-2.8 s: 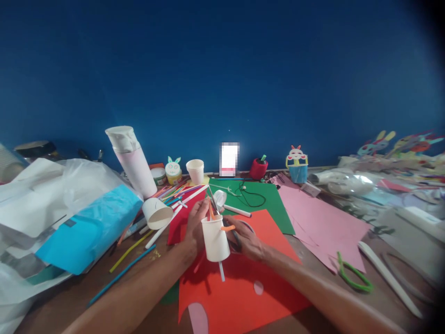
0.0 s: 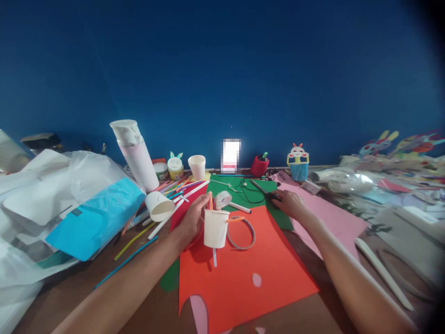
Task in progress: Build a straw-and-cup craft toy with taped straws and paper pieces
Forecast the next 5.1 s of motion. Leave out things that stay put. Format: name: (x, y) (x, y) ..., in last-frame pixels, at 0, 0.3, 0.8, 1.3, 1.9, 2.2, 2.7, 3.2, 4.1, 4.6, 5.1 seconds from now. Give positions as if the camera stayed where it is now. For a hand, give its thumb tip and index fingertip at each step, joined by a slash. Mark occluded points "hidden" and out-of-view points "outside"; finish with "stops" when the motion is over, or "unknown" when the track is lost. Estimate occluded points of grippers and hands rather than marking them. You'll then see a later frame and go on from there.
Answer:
white paper cup with straws through it: (216, 228) (216, 231) (216, 236) (218, 241) (219, 241) (219, 241) (219, 241) (219, 241) (220, 243) stops
black-handled scissors: (268, 195) (270, 194) (275, 194) (281, 197) stops
small clear tape roll: (223, 199) (224, 200) (228, 205) (235, 209) (242, 206) (268, 196) (275, 200) (275, 201) (276, 205) stops
left hand: (210, 194)/(212, 197) (211, 195)/(215, 199) (216, 197)/(217, 201) (221, 203)/(222, 205) (219, 201)/(225, 204) (220, 201)/(224, 205) (219, 202)/(223, 206) (220, 202)/(223, 206) stops
right hand: (274, 200)/(272, 193) (276, 199)/(275, 193) (280, 199)/(279, 194) (256, 200)/(253, 189) (247, 206)/(242, 200) (270, 190)/(267, 187) (276, 191)/(275, 196) unknown

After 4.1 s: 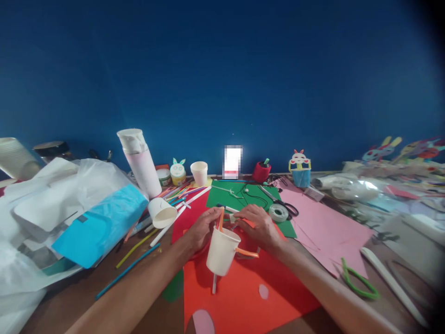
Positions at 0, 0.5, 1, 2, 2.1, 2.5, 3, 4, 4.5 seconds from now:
white paper cup with straws through it: (222, 251) (223, 253) (223, 253) (223, 251) (223, 251) (222, 251) (223, 252) (227, 261) (227, 260)
left hand: (224, 212)/(224, 212) (224, 211)/(223, 214) (224, 212)/(226, 215) (222, 211)/(224, 213) (222, 211)/(224, 214) (221, 210)/(226, 216) (222, 213)/(225, 216) (230, 218)/(228, 220) (230, 218)/(231, 220)
right hand: (238, 219)/(235, 218) (235, 224)/(234, 221) (236, 224)/(233, 223) (257, 205)/(255, 206) (265, 200)/(262, 202) (275, 198)/(271, 197) (273, 199)/(270, 199) (237, 215)/(233, 219) (234, 217)/(237, 224)

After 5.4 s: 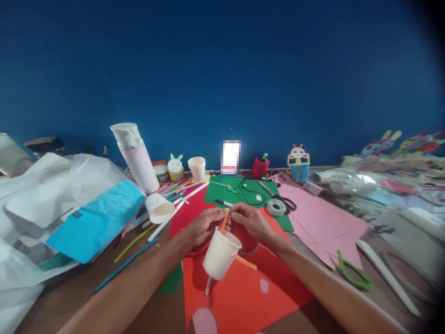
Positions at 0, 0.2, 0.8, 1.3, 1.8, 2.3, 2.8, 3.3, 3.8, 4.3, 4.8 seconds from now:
white paper cup with straws through it: (221, 255) (220, 255) (220, 258) (224, 262) (225, 262) (231, 260) (234, 259) (235, 259) (232, 232) (228, 216) (228, 220)
left hand: (225, 213)/(229, 215) (225, 214)/(228, 218) (226, 216)/(228, 219) (231, 219)/(232, 220) (231, 219)/(230, 221) (231, 218)/(230, 220) (232, 220)/(227, 222) (232, 219)/(229, 224) (221, 201)/(223, 203) (215, 195)/(215, 196) (222, 200)/(219, 203)
right hand: (231, 214)/(232, 214) (231, 214)/(231, 214) (231, 214)/(233, 217) (230, 216)/(235, 220) (229, 214)/(234, 219) (230, 212)/(236, 219) (230, 212)/(233, 219) (231, 211)/(234, 218) (246, 200)/(236, 202) (230, 220)/(227, 219) (228, 229)/(222, 211)

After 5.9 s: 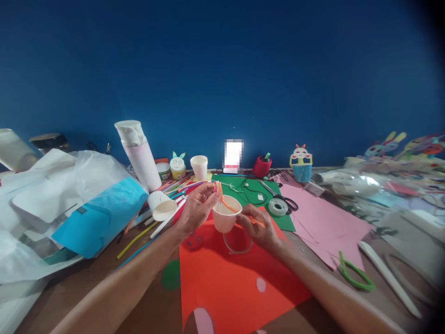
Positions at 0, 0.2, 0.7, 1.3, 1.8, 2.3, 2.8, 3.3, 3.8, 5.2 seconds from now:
white paper cup with straws through it: (226, 214) (226, 214) (223, 218) (224, 222) (223, 223) (220, 222) stops
left hand: (222, 194)/(222, 191) (222, 193)/(222, 190) (221, 193)/(222, 193) (223, 197)/(224, 200) (226, 201)/(226, 204) (225, 199)/(225, 202) (223, 199)/(224, 200) (225, 199)/(224, 201) (215, 196)/(219, 197) (210, 212)/(216, 204)
right hand: (239, 216)/(241, 221) (239, 215)/(240, 220) (237, 219)/(238, 224) (239, 219)/(237, 222) (236, 219)/(238, 222) (235, 221)/(235, 219) (242, 215)/(245, 217) (237, 214)/(237, 215) (237, 212)/(237, 212) (238, 210)/(238, 210)

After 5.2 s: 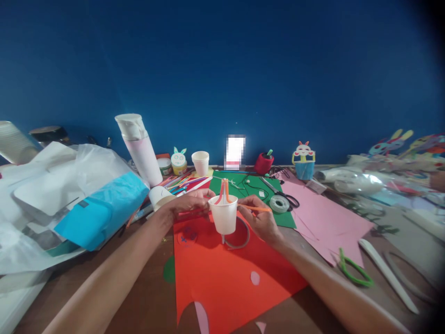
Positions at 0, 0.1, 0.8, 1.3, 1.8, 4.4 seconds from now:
white paper cup with straws through it: (224, 215) (224, 215) (227, 212) (228, 211) (231, 207) (208, 187)
black-handled scissors: (282, 196) (282, 196) (282, 196) (282, 196) (282, 196) (287, 178)
left hand: (211, 208)/(217, 200) (210, 209)/(217, 200) (213, 206)/(213, 205) (214, 206)/(213, 205) (214, 200)/(218, 199) (210, 194)/(210, 190)
right hand: (239, 206)/(240, 206) (240, 206)/(240, 206) (241, 204)/(241, 204) (242, 203)/(242, 203) (246, 199)/(248, 200) (290, 185)/(284, 178)

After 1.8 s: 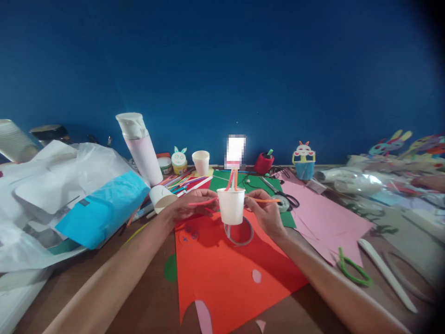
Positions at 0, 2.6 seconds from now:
white paper cup with straws through it: (232, 206) (208, 186)
black-handled scissors: (282, 195) (287, 177)
left hand: (215, 199)/(218, 198) (210, 193)/(210, 189)
right hand: (246, 198)/(248, 200) (290, 185)/(285, 177)

